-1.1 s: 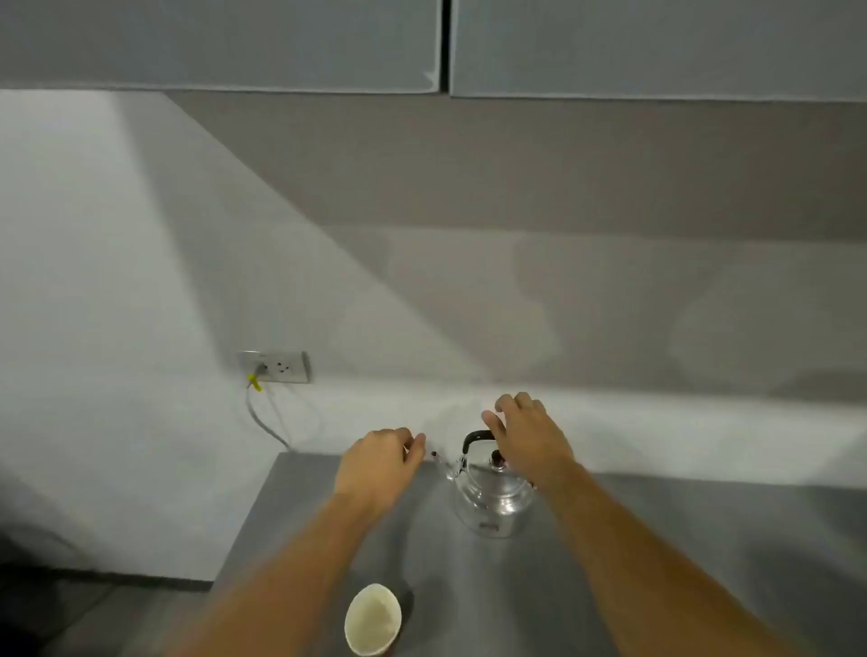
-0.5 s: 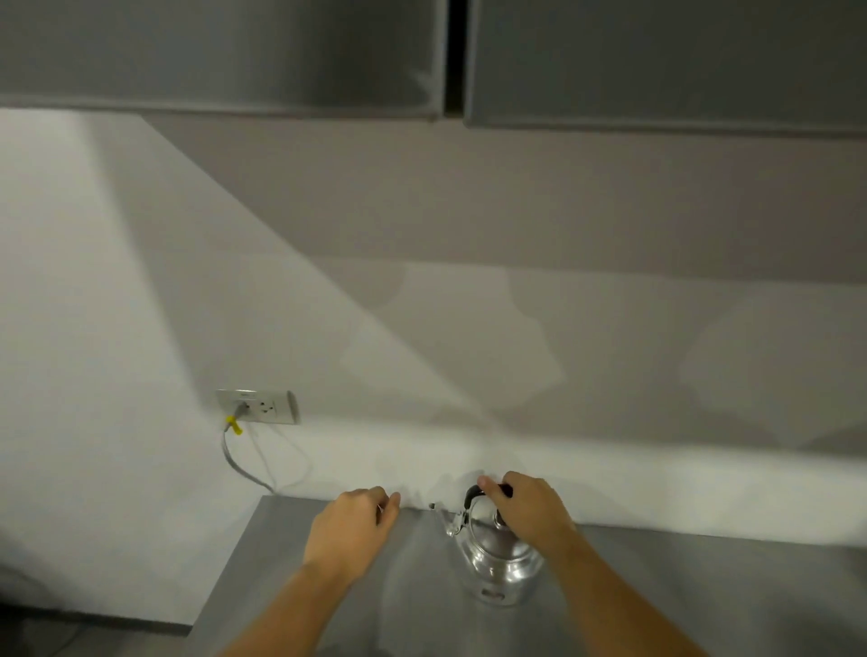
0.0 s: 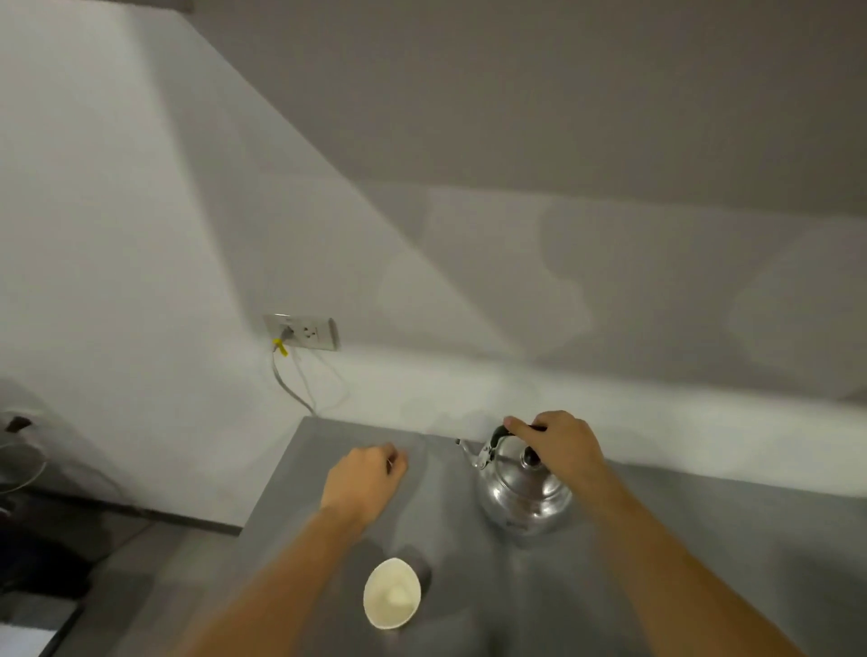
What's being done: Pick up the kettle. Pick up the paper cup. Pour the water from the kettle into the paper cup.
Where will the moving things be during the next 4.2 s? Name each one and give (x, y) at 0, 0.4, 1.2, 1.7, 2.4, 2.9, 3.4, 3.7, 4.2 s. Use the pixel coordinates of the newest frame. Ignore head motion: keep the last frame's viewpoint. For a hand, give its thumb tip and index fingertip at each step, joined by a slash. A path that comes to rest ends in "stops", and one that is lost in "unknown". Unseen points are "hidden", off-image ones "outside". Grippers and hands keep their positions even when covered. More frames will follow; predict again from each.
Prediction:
silver metal kettle with black handle: (523, 488) (519, 542) outside outside (498, 635) (502, 626) stops
left hand: (401, 450)/(387, 476) (357, 525)/(350, 544) (416, 647)/(393, 575) (416, 631)/(395, 578) stops
right hand: (506, 417)/(535, 452) (494, 459)/(532, 495) (417, 550)/(469, 571) (411, 556)/(447, 568) (403, 551)/(428, 556) (399, 546)/(424, 553) stops

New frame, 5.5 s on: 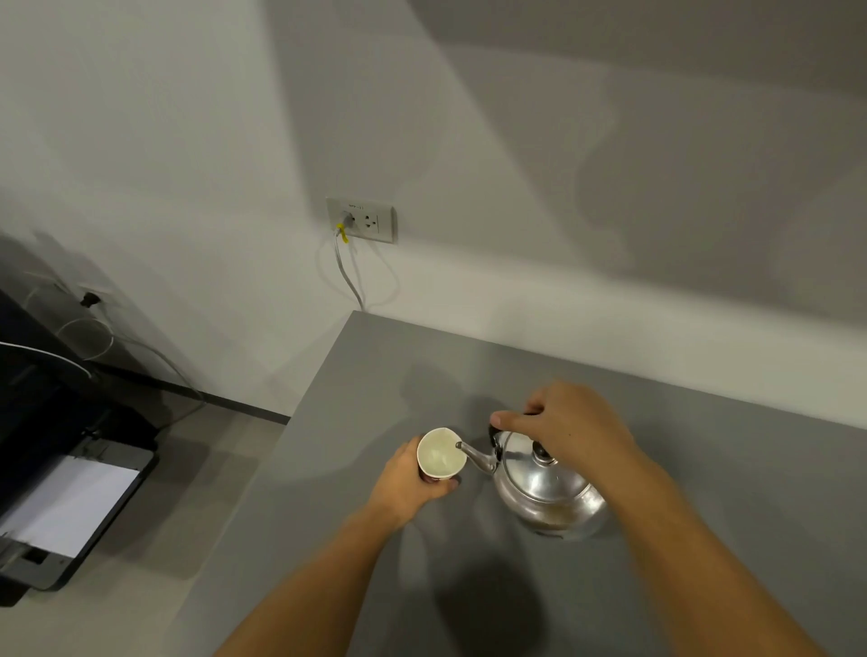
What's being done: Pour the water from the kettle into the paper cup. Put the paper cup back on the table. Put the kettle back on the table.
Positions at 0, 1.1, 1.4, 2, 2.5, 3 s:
silver metal kettle with black handle: (549, 482) (564, 520) (571, 513) (571, 382) (564, 375) (564, 378)
left hand: (460, 484)/(442, 443) (442, 493)/(432, 457) (411, 464)/(420, 450) (443, 372)/(444, 371) (457, 363)/(458, 362) (459, 367)/(459, 365)
right hand: (491, 416)/(548, 438) (566, 458)/(592, 502) (580, 446)/(615, 491) (577, 319)/(595, 360) (569, 311)/(580, 344) (571, 311)/(580, 339)

